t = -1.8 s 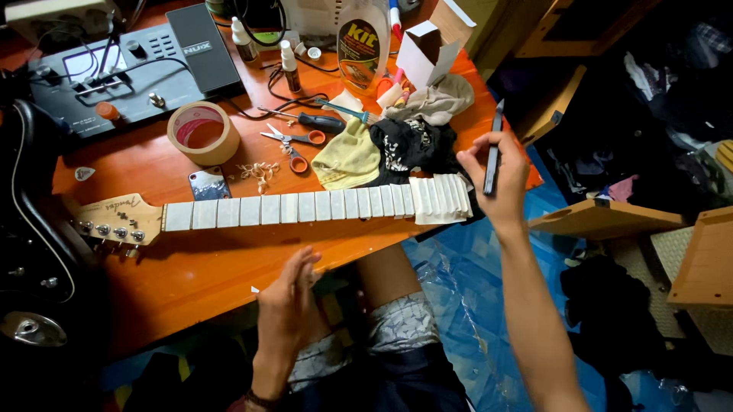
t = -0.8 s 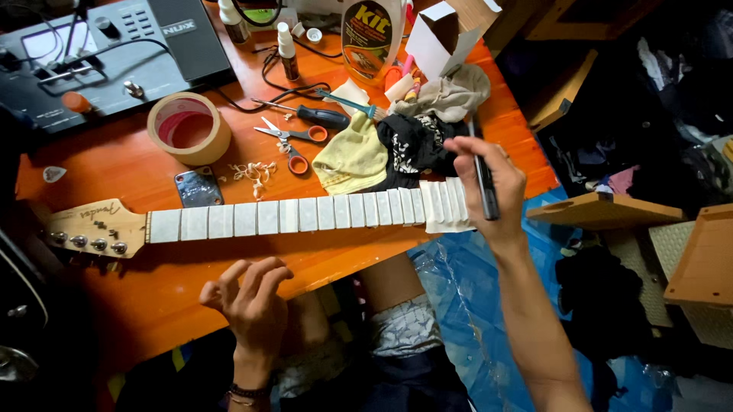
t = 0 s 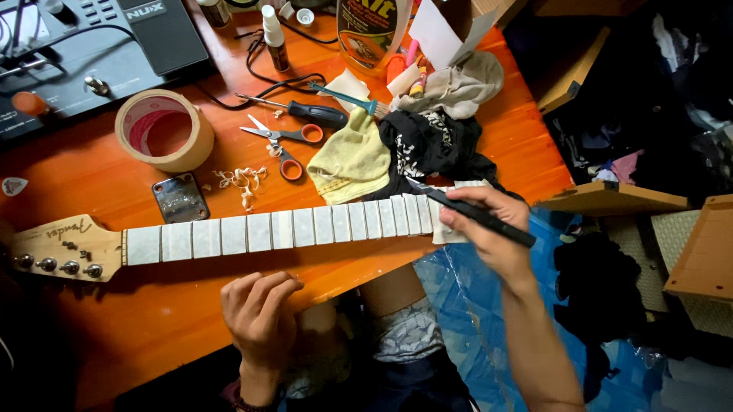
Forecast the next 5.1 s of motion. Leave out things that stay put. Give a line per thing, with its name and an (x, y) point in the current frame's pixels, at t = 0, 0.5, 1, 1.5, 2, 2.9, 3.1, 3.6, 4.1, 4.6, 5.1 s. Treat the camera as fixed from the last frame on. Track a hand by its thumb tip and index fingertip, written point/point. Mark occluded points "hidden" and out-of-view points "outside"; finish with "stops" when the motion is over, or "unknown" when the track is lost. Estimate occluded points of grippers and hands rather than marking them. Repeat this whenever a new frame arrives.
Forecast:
black craft knife: (472, 213) (453, 136) (423, 133) (420, 132) (426, 126) (462, 217) (521, 243) (530, 342) (452, 362) (465, 368) (533, 337)
left hand: (275, 287)/(298, 286) (277, 281)/(299, 283) (274, 279)/(299, 284) (277, 280)/(298, 284) (270, 284)/(294, 282) (269, 293)/(290, 280) (265, 282)/(261, 268) (334, 307)/(328, 283) (439, 353)/(431, 316) (445, 361)/(433, 322) (419, 299)/(427, 280)
right hand: (440, 217)/(447, 197) (431, 173)/(434, 173) (410, 166)/(414, 163) (408, 166)/(413, 163) (412, 152)/(415, 152) (441, 205)/(422, 196) (482, 217)/(488, 213) (500, 319)/(515, 319) (432, 361)/(430, 349) (444, 363)/(443, 358) (511, 319)/(501, 298)

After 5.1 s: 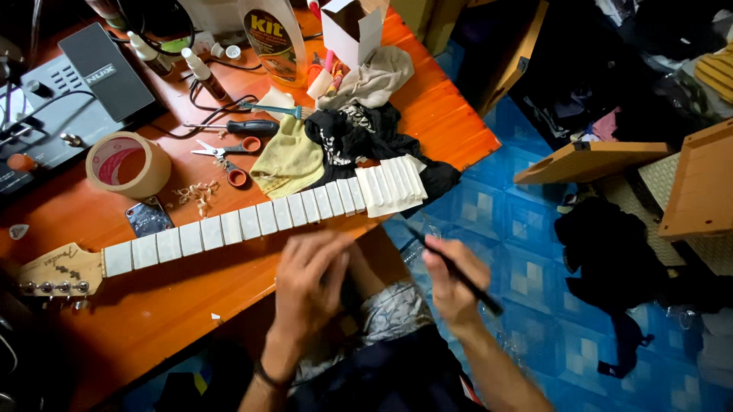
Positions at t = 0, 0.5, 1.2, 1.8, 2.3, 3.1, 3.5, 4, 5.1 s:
black craft knife: (455, 271) (409, 204) (399, 210) (396, 215) (393, 221) (398, 239) (401, 247) (403, 251) (418, 264)
left hand: (346, 255)/(348, 237) (350, 165)/(352, 165) (360, 175)/(358, 172) (360, 173)/(357, 174) (355, 166)/(360, 171) stops
right hand: (430, 258)/(426, 245) (384, 185)/(383, 177) (380, 188)/(375, 181) (375, 194)/(374, 188) (372, 197)/(369, 192) (378, 214)/(375, 208) (382, 222)/(377, 214) (382, 225)/(379, 220) (397, 240)/(393, 236)

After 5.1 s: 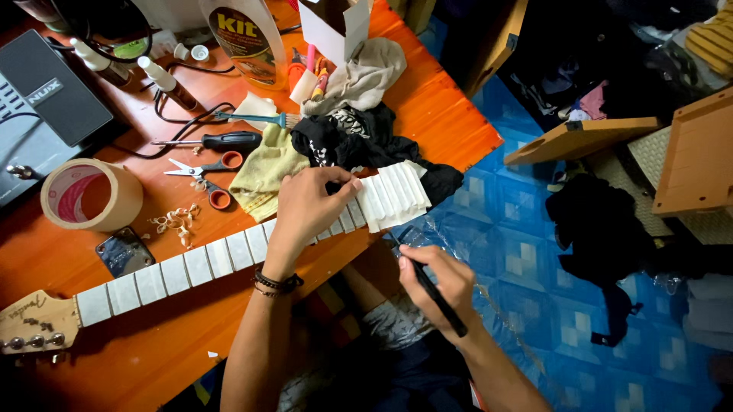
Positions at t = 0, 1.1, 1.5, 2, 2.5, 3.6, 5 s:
black craft knife: (429, 286) (393, 241) (388, 247) (390, 251) (400, 274) (437, 281) (364, 124)
left hand: (355, 183)/(356, 188) (352, 188)/(353, 188) (353, 188)/(353, 190) (352, 187)/(354, 190) (352, 189)/(354, 189) (354, 188)/(354, 193) (362, 208)/(349, 190)
right hand: (404, 261)/(399, 257) (371, 215)/(368, 214) (367, 218)/(364, 218) (370, 226)/(366, 225) (378, 244)/(374, 242) (407, 253)/(402, 247) (350, 165)/(361, 161)

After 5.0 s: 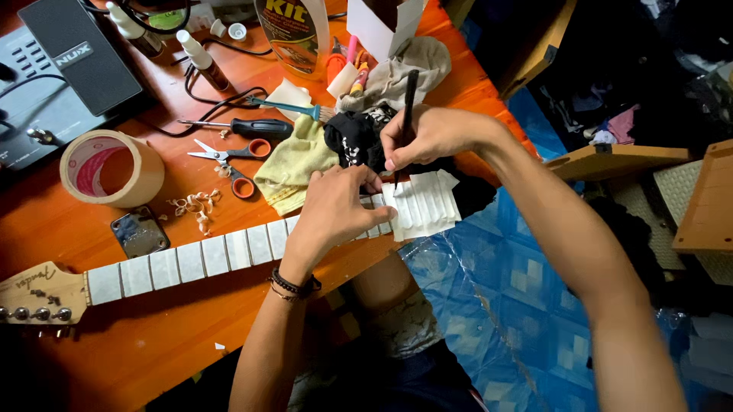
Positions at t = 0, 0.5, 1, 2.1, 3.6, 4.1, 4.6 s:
black craft knife: (405, 128) (386, 125) (389, 113) (382, 126) (396, 123) (391, 116) (413, 102)
right hand: (385, 170)/(397, 167) (380, 166)/(380, 151) (378, 149)/(381, 139) (375, 165)/(380, 156) (381, 162)/(386, 149) (376, 153)/(381, 142) (391, 141)/(397, 131)

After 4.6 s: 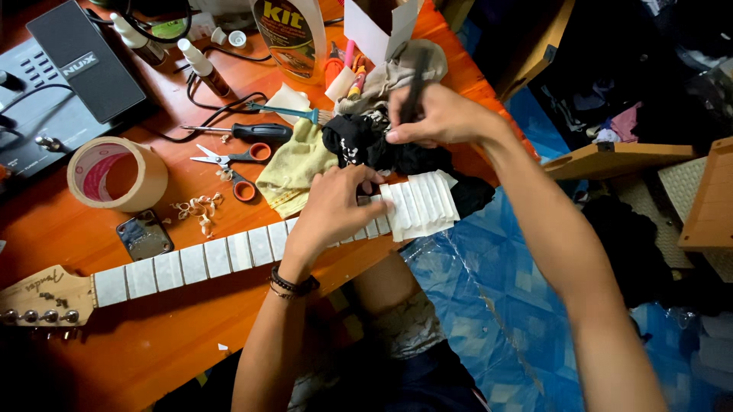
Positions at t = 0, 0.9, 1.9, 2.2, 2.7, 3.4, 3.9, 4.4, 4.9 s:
black craft knife: (409, 103) (444, 198) (459, 170) stops
left hand: (389, 208)/(382, 186) (383, 186)/(382, 187) (381, 187)/(378, 190) (378, 187)/(379, 192) (382, 188)/(380, 184) (379, 184)/(383, 190) (386, 187)/(384, 191) (388, 189)/(385, 195) (394, 212)/(393, 218)
right hand: (388, 141)/(394, 132) (411, 187)/(411, 176) (427, 177)/(428, 171) stops

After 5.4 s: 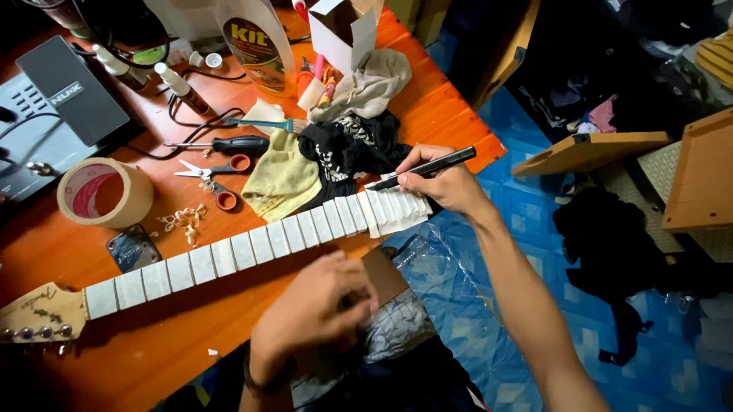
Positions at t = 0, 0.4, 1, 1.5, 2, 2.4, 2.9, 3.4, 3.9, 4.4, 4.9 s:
black craft knife: (423, 169) (437, 169) (457, 263) (397, 239) (395, 234) (434, 277) (468, 297) (471, 302) (479, 278) (447, 217) (425, 219)
left hand: (379, 306)/(374, 311) (383, 346)/(373, 354) (303, 295)/(312, 278) (267, 301)/(275, 284) (269, 305)/(274, 288) (247, 306)/(243, 300) (202, 186)/(194, 217) (164, 226)/(177, 191) (181, 212)/(176, 184) (251, 215)/(264, 199) (372, 203)/(357, 188)
right hand: (397, 178)/(399, 174) (414, 173)/(412, 172) (433, 251)/(419, 236) (377, 232)/(375, 224) (378, 231)/(376, 227) (396, 273)/(412, 267) (434, 289)/(455, 288) (440, 291)/(457, 293) (457, 265)/(448, 243) (412, 203)/(416, 195) (399, 198)/(400, 197)

